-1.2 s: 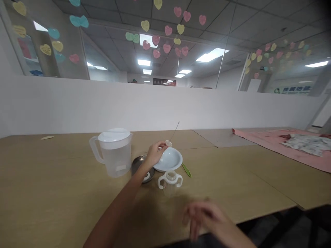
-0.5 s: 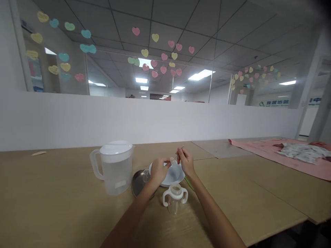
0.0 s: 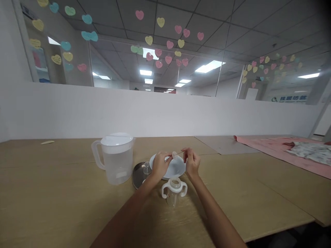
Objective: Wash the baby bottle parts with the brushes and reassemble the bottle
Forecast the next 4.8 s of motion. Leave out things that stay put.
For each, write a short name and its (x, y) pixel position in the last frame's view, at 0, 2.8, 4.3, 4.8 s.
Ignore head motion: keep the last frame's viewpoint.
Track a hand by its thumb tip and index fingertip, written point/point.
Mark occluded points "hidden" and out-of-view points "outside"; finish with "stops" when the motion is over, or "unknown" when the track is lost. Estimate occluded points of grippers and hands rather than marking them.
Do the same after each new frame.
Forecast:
silicone nipple with straw: (174, 155) (172, 146) (177, 178) (177, 178)
thin wire straw brush: (180, 153) (179, 167) hidden hidden
left hand: (173, 157)/(176, 155) (174, 147)/(175, 144) (177, 181)/(178, 173) (152, 176)/(153, 173)
right hand: (187, 149)/(180, 153) (192, 154)/(189, 158) unknown

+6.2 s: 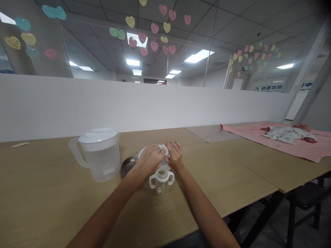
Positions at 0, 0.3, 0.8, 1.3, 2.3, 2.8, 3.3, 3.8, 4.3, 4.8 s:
clear baby bottle with white handles: (161, 181) (161, 181) (161, 181) (161, 181) (159, 181) (159, 182) (158, 180) (156, 181) (154, 182) (154, 179)
silicone nipple with straw: (162, 170) (162, 170) hidden hidden (161, 167) (160, 167) (160, 166) (159, 167) (157, 168) (157, 166)
white screw collar ring: (164, 149) (167, 149) (168, 149) (172, 146) (159, 171) (158, 172) (158, 170) (157, 172) (152, 173) (153, 171)
left hand: (163, 155)/(161, 159) (165, 156)/(163, 160) (164, 161)/(164, 163) (166, 166)/(165, 154) (162, 185)/(156, 167) (163, 186)/(156, 170) (161, 185)/(155, 174) (160, 185)/(155, 174) (161, 184)/(155, 172) (159, 184)/(157, 167)
right hand: (163, 154)/(163, 144) (166, 153)/(166, 145) (168, 151)/(167, 145) (169, 148)/(173, 142) (158, 175)/(156, 166) (163, 174)/(161, 165) (165, 171)/(158, 165) (165, 170)/(162, 163) (163, 178)/(159, 176) (158, 173)/(159, 160)

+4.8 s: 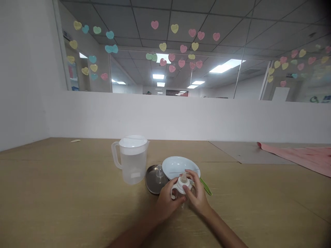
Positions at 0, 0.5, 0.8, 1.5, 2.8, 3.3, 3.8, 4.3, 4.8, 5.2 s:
clear dome bottle cap: (160, 173) (160, 173) (160, 173) (160, 175) (184, 176) (186, 178) stops
left hand: (187, 198)/(184, 179) (185, 198)/(179, 177) (185, 197)/(179, 175) (163, 179)/(162, 168) (181, 188)/(180, 171) (182, 191)/(181, 173) (180, 190)/(181, 174) (179, 188)/(181, 174) (180, 191)/(180, 174) (187, 200)/(182, 177)
right hand: (185, 185)/(186, 172) (181, 185)/(179, 177) (181, 185)/(181, 177) (182, 184)/(182, 176) (182, 186)/(185, 168) (182, 187)/(190, 171) (181, 186)/(186, 171) (180, 184)/(186, 171) (187, 185)/(186, 170) (185, 182)/(187, 168)

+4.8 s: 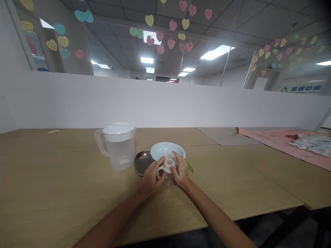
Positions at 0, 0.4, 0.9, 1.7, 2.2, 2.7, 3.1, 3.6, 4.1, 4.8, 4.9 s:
clear dome bottle cap: (171, 160) (171, 160) (176, 161) (172, 157) (161, 155) stops
left hand: (165, 173)/(164, 158) (171, 180)/(167, 161) (170, 180)/(167, 161) (171, 181)/(167, 161) (170, 182)/(167, 161) (171, 183)/(166, 161) (173, 184)/(168, 163) stops
right hand: (170, 167)/(171, 154) (169, 165)/(171, 153) (173, 167)/(180, 156) (177, 158)/(172, 155) (175, 160)/(170, 161) (165, 169)/(168, 164) (167, 168)/(170, 165) (169, 169)/(167, 163) (179, 159)/(173, 154) (172, 170)/(170, 160) (171, 168)/(171, 158)

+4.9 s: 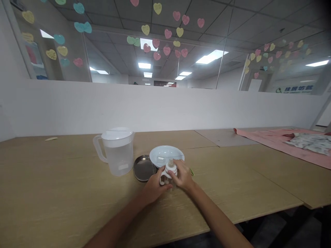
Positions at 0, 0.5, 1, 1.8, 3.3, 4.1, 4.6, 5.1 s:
silicone nipple with straw: (171, 164) (173, 160) (172, 159) (191, 150) (176, 157) (179, 156) (168, 161) (168, 161)
white screw collar ring: (171, 168) (173, 162) (173, 162) (194, 149) (177, 158) (181, 155) (178, 157) (178, 158)
right hand: (171, 172)/(171, 161) (173, 163)/(173, 157) (170, 169)/(173, 157) (193, 150)/(193, 149) (174, 161)/(177, 158) (178, 158)/(182, 157) (179, 161)/(175, 151) (178, 161)/(179, 151)

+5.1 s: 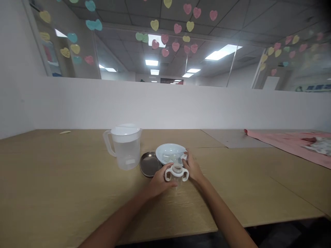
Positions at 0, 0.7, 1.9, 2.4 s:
clear plastic pitcher: (127, 147) (126, 146) hidden (142, 144)
left hand: (179, 187)/(174, 164) (135, 152)/(110, 149) unknown
right hand: (184, 159)/(186, 149) (184, 161)/(185, 151) (183, 158)/(181, 154) (187, 160)/(181, 163)

